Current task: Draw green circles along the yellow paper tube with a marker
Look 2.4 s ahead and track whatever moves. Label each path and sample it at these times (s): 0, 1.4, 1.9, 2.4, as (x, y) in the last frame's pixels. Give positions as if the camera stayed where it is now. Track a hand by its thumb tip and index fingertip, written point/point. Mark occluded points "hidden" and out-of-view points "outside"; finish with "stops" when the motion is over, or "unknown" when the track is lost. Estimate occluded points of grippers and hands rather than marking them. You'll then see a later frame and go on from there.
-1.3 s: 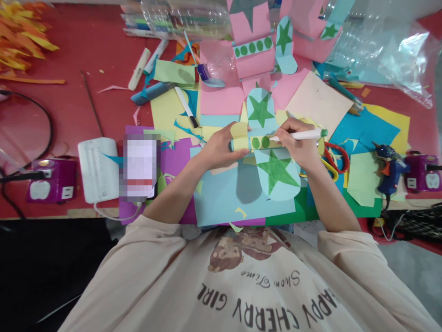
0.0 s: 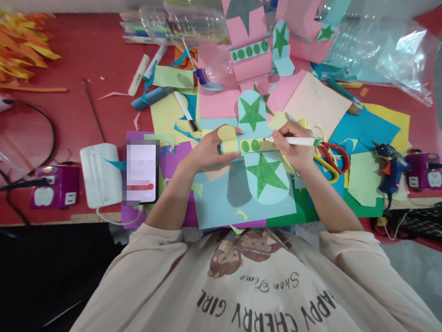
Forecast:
right hand: (272, 132)/(283, 144) (281, 128)/(288, 142) (274, 131)/(285, 142) (278, 132)/(288, 142)

